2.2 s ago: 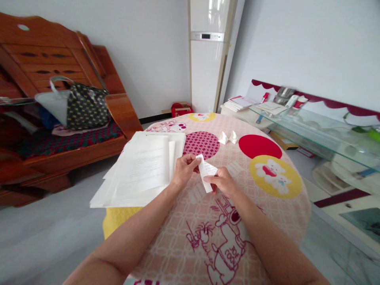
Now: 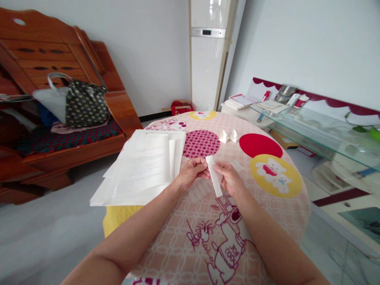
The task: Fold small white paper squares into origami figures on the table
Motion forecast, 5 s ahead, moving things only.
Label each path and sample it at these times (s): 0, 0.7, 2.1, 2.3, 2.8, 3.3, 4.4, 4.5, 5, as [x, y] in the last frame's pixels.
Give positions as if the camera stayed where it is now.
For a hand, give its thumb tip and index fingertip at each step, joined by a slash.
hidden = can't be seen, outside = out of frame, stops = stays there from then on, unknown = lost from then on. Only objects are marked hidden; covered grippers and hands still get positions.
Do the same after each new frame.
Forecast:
left hand: [211, 164]/[208, 168] [209, 164]/[206, 163] [212, 168]/[209, 168] [213, 170]/[209, 169] [216, 177]/[211, 169] [214, 173]/[209, 174] [212, 173]/[209, 177] [212, 173]/[209, 178] [215, 168]/[206, 178]

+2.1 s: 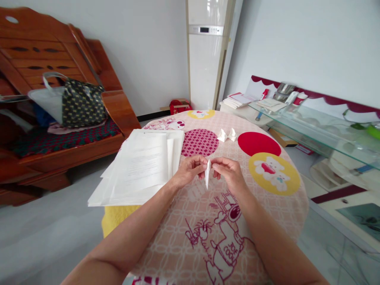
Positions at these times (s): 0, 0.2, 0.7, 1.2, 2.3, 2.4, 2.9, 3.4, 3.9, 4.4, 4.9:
left hand: [210, 167]/[208, 167] [211, 169]/[207, 168] [214, 176]/[210, 168] [212, 172]/[207, 173] [211, 172]/[207, 176] [210, 172]/[207, 177] [213, 167]/[205, 177] stops
right hand: [212, 165]/[210, 164] [211, 168]/[213, 169] [214, 165]/[213, 170] [212, 167]/[214, 171] [214, 170]/[217, 174] [213, 170]/[217, 175] [217, 167]/[218, 171] [217, 169]/[218, 171] [216, 168]/[216, 169] [224, 158]/[222, 167] [216, 165]/[219, 174]

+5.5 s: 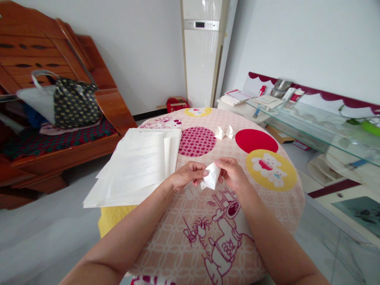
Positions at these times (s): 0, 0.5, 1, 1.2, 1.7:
folded white origami paper: [211, 176] [216, 167] [210, 161] [202, 163] [205, 173]
left hand: [211, 173]/[205, 180] [207, 168]/[207, 171] [202, 163]/[201, 161] [196, 156]/[194, 160] [208, 166]/[207, 167]
right hand: [214, 161]/[216, 169] [225, 153]/[228, 160] [219, 154]/[217, 159] [215, 159]/[214, 164] [210, 166]/[211, 168]

